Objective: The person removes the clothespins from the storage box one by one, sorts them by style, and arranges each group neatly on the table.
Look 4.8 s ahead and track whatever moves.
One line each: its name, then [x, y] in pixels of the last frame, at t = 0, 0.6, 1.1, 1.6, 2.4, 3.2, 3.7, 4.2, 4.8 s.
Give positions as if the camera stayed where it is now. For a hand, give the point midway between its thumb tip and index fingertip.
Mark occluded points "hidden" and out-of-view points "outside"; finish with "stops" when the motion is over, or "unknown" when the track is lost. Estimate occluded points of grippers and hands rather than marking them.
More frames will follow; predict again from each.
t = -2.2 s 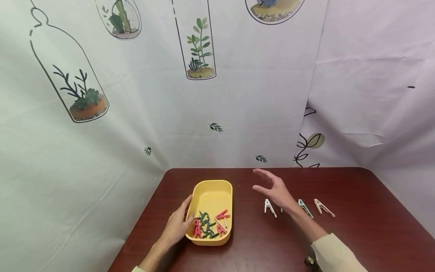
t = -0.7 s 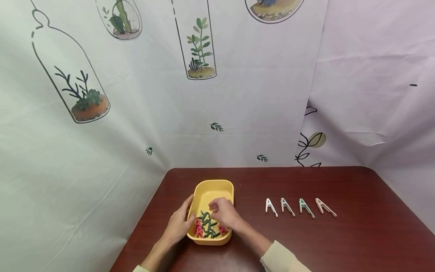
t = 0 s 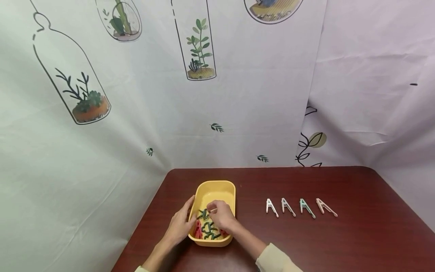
pale yellow clothespin: [222, 224] [222, 224] [222, 224] [222, 224] [215, 222] [213, 223] [210, 215] [208, 209] [215, 198]
right hand: [204, 215] [207, 205] [208, 204] [214, 210] [208, 209] [207, 218] [204, 214] [203, 206] [211, 194]

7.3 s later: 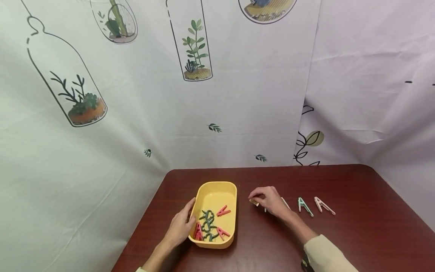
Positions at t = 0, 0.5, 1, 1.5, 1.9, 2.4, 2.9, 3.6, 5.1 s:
pale yellow clothespin: [255, 202] [252, 210] [252, 210] [252, 210] [251, 209] [250, 210] [254, 205] [258, 206] [258, 206]
right hand: [248, 201] [248, 201] [249, 196] [248, 205] [248, 207] [248, 209] [252, 203] [263, 194] [292, 200]

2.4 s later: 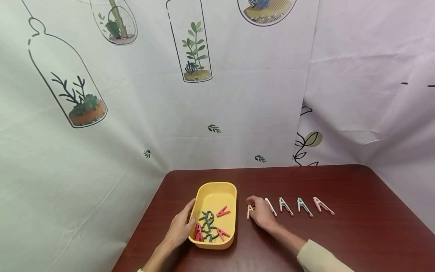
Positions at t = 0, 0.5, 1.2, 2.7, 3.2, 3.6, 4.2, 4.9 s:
right hand: [247, 209] [251, 204] [262, 194] [291, 200] [296, 199] [309, 197] [316, 197] [271, 177]

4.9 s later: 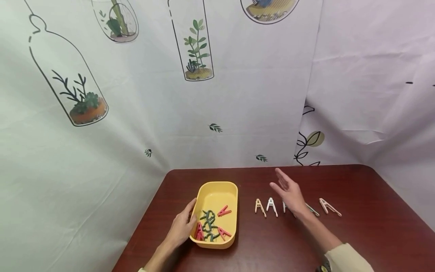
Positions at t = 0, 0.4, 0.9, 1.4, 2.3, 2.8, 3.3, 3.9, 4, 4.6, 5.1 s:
dark green round clip: [208, 216] [208, 216] [208, 216] [208, 216] [208, 216] [208, 216] [208, 214] [206, 212] [205, 212] [206, 205] [207, 199]
right hand: [272, 177] [244, 183] [223, 188] [209, 191] [203, 209] [203, 216] [203, 217] [202, 216] [201, 215] [201, 207] [203, 199]

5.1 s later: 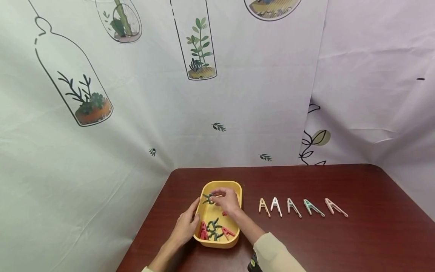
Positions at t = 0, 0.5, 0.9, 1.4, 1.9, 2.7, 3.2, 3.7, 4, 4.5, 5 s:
dark green round clip: [210, 199] [211, 195] [218, 188] [232, 185] [245, 188] [262, 197] [271, 209] [275, 219] [278, 222] [279, 225] [279, 228]
right hand: [206, 199] [209, 193] [216, 187] [229, 183] [245, 188] [261, 196] [269, 206] [272, 214] [273, 218] stops

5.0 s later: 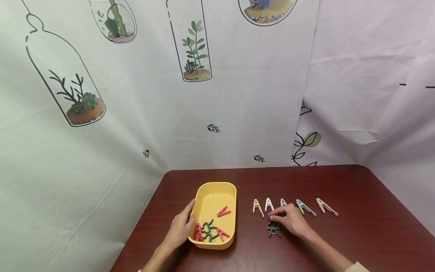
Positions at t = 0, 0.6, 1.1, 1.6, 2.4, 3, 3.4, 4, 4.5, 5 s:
right hand: [267, 220] [268, 202] [257, 188] [235, 183] [204, 203] [200, 216] [200, 224] [201, 231] stops

